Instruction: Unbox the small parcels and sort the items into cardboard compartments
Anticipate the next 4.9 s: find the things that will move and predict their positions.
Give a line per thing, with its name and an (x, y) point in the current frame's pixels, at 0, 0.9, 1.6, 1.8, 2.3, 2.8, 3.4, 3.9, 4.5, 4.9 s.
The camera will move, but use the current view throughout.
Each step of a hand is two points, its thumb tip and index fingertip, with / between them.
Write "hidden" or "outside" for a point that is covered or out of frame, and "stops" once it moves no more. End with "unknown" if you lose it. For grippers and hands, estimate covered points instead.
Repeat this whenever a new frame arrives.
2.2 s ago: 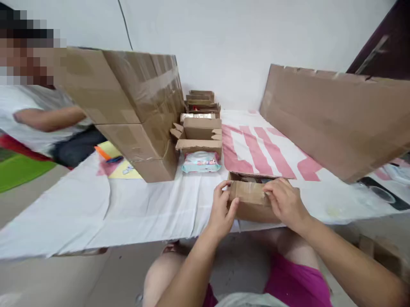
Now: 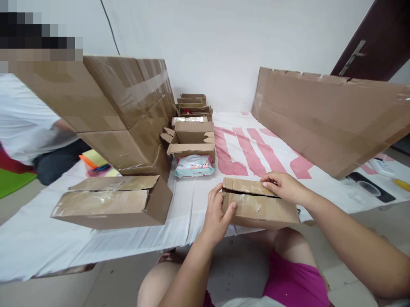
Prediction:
small brown cardboard box: (258, 204) (257, 204) (259, 213) (259, 210) (258, 209) (254, 202) (205, 175) (211, 175) stops
white and brown snack packet: hidden hidden (251, 199) (251, 199) (249, 200) (250, 201) (267, 204) (264, 205) (296, 169) (260, 215)
left hand: (233, 202)/(230, 193) (233, 202)/(231, 195) (232, 215)/(235, 225) (243, 217)/(240, 212) (244, 222)/(235, 193) (238, 227)/(217, 178) (191, 193)/(177, 184) (248, 217)/(233, 197) (274, 177)/(262, 159) (236, 220)/(234, 210)
right hand: (264, 182)/(261, 185) (260, 184)/(259, 188) (288, 202)/(278, 206) (264, 204)/(255, 195) (257, 202)/(259, 197) (263, 194)/(261, 197) (279, 201)/(277, 201) (275, 213)/(274, 205) (295, 178)/(293, 172) (264, 216)/(260, 206)

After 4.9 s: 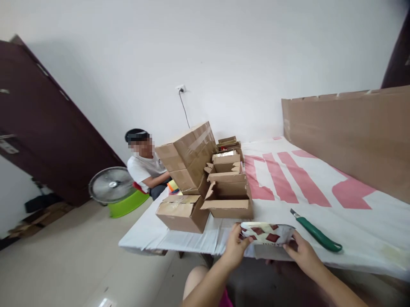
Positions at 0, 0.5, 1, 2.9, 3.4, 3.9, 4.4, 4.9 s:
white and brown snack packet: (267, 234) (226, 219) (228, 210) (226, 186) stops
small taped cardboard box: (183, 212) (183, 212) (183, 212) hidden (260, 223) (267, 223) stops
green utility knife: (316, 232) (316, 232) (316, 232) (316, 232) (316, 232) (316, 232) (315, 231) (306, 198)
left hand: (251, 238)/(251, 229) (229, 236)/(222, 219) (231, 218)/(225, 203) unknown
right hand: (284, 243)/(282, 232) (276, 247)/(273, 246) (275, 246)/(273, 245) (274, 249)/(272, 243) (278, 248)/(281, 229) (282, 244)/(285, 240) (307, 231)/(308, 226) (305, 210)/(307, 197)

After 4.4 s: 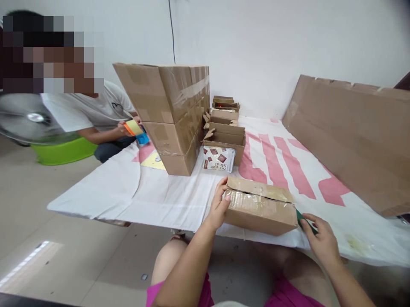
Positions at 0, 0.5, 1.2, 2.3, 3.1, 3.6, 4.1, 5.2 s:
green utility knife: (306, 223) (320, 195) (270, 202) (301, 213) (309, 222) (298, 230) stops
right hand: (302, 223)/(301, 217) (318, 208)/(320, 194) (284, 209)/(275, 198) (317, 223)/(307, 209) (321, 221)/(317, 225) (304, 200)/(299, 193) (259, 199)/(252, 198) (287, 191)/(285, 194)

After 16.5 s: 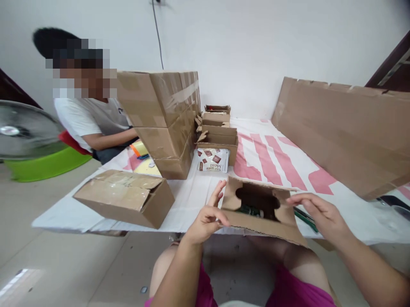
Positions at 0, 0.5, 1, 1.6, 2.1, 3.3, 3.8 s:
small taped cardboard box: (259, 210) (257, 204) (261, 206) (207, 169) (209, 165) stops
green and white tube: (252, 211) (253, 207) (254, 203) (262, 180) (253, 208) (207, 192) (211, 184)
left hand: (231, 221)/(230, 224) (227, 220)/(227, 197) (240, 219)/(227, 182) (194, 185)/(180, 179) (241, 208)/(238, 196) (204, 201)/(203, 188) (211, 190)/(210, 181)
right hand: (302, 204)/(290, 203) (258, 208)/(252, 201) (258, 208)/(251, 199) (273, 189)/(274, 179) (267, 208)/(264, 205) (255, 213)/(251, 212) (254, 215)/(250, 217)

